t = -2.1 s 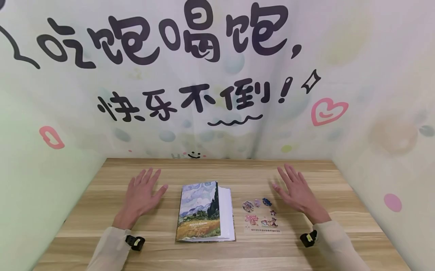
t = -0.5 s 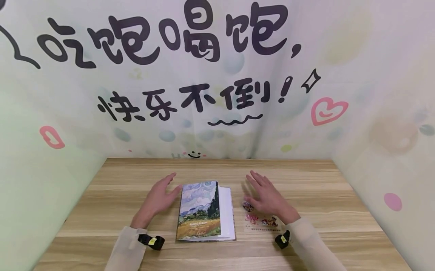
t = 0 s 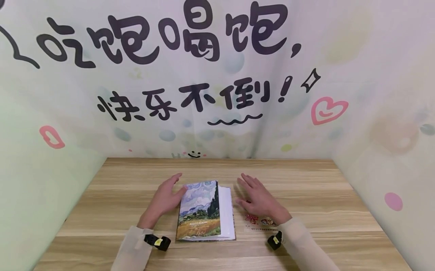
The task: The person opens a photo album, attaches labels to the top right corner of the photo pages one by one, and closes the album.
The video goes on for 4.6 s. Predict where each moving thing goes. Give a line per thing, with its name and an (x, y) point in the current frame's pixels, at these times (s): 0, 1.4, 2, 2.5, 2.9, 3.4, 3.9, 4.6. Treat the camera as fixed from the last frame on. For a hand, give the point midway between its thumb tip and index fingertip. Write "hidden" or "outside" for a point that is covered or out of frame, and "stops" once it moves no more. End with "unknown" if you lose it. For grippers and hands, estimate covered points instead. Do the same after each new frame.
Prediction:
left hand: (184, 179) (208, 187) (218, 187) (217, 187) (216, 186) (215, 185) (212, 184) (205, 178)
right hand: (237, 189) (221, 199) stops

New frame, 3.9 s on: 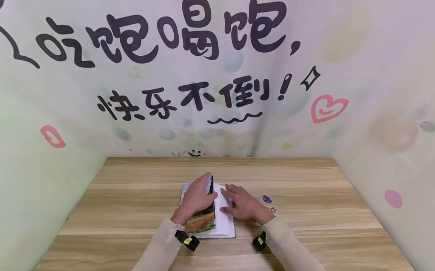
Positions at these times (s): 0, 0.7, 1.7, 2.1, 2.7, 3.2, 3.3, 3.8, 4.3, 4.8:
photo album with landscape painting cover: (205, 211) (204, 210) (202, 210) (202, 210) (193, 210) (189, 210) (188, 210) (185, 210) stops
left hand: (212, 182) (205, 177) (191, 172) (183, 170) (165, 171) (154, 175) (152, 176) (146, 179) (144, 183) (143, 190)

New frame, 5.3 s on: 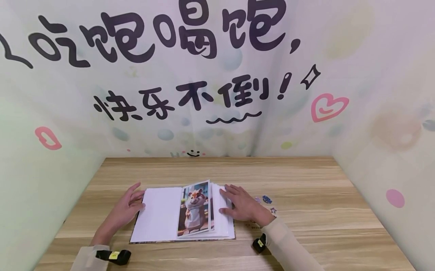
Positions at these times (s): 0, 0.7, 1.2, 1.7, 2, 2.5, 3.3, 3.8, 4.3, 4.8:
clear sheet of cartoon stickers: (263, 207) (263, 207) (263, 207) (263, 207) (263, 207) (262, 220) (259, 217) (257, 214) (257, 214) (261, 216)
left hand: (143, 193) (145, 191) (150, 188) (157, 187) (160, 187) (164, 188) (171, 189) (175, 191) (186, 190) (200, 190)

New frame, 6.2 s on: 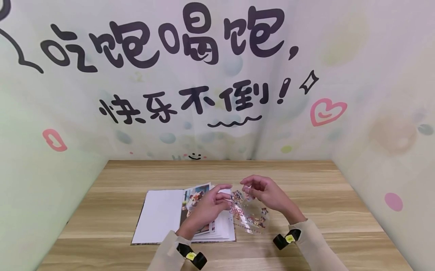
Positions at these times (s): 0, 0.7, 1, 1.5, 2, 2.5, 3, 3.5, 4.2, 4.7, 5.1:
clear sheet of cartoon stickers: (247, 211) (242, 211) (241, 212) (239, 212) (239, 213) (238, 216) (247, 220) (247, 221) (248, 219) (251, 217) (252, 217)
small cartoon sticker: (237, 197) (236, 197) (235, 198) (235, 201) (235, 202) (236, 204) (236, 208) (237, 210) (240, 207) (243, 204) (245, 201)
right hand: (243, 188) (239, 189) (235, 193) (235, 194) (236, 197) (237, 200) (236, 204) (238, 208) (245, 204) (246, 199) (249, 197)

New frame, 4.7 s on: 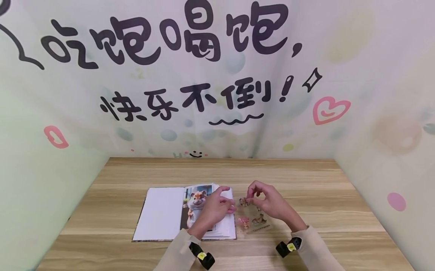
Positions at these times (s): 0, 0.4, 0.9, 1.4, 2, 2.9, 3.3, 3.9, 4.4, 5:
small cartoon sticker: (244, 202) (246, 200) (248, 199) (248, 199) (247, 199) (243, 200) (242, 199) (240, 200) (233, 198) (220, 195)
left hand: (232, 194) (233, 193) (235, 193) (238, 193) (233, 185) (206, 200) (208, 206) (211, 212) stops
right hand: (247, 198) (250, 196) (252, 195) (253, 196) (251, 196) (247, 195) (246, 195) (244, 196) (236, 195) (224, 190)

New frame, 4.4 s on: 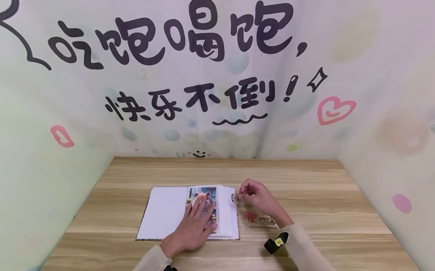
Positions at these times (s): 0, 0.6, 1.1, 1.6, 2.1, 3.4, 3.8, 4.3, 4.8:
small cartoon sticker: (236, 198) (223, 195) (218, 193) (212, 193) stops
right hand: (239, 195) (227, 190) (220, 186) (216, 186) (217, 186) (212, 188) (209, 191) (210, 189) (212, 187)

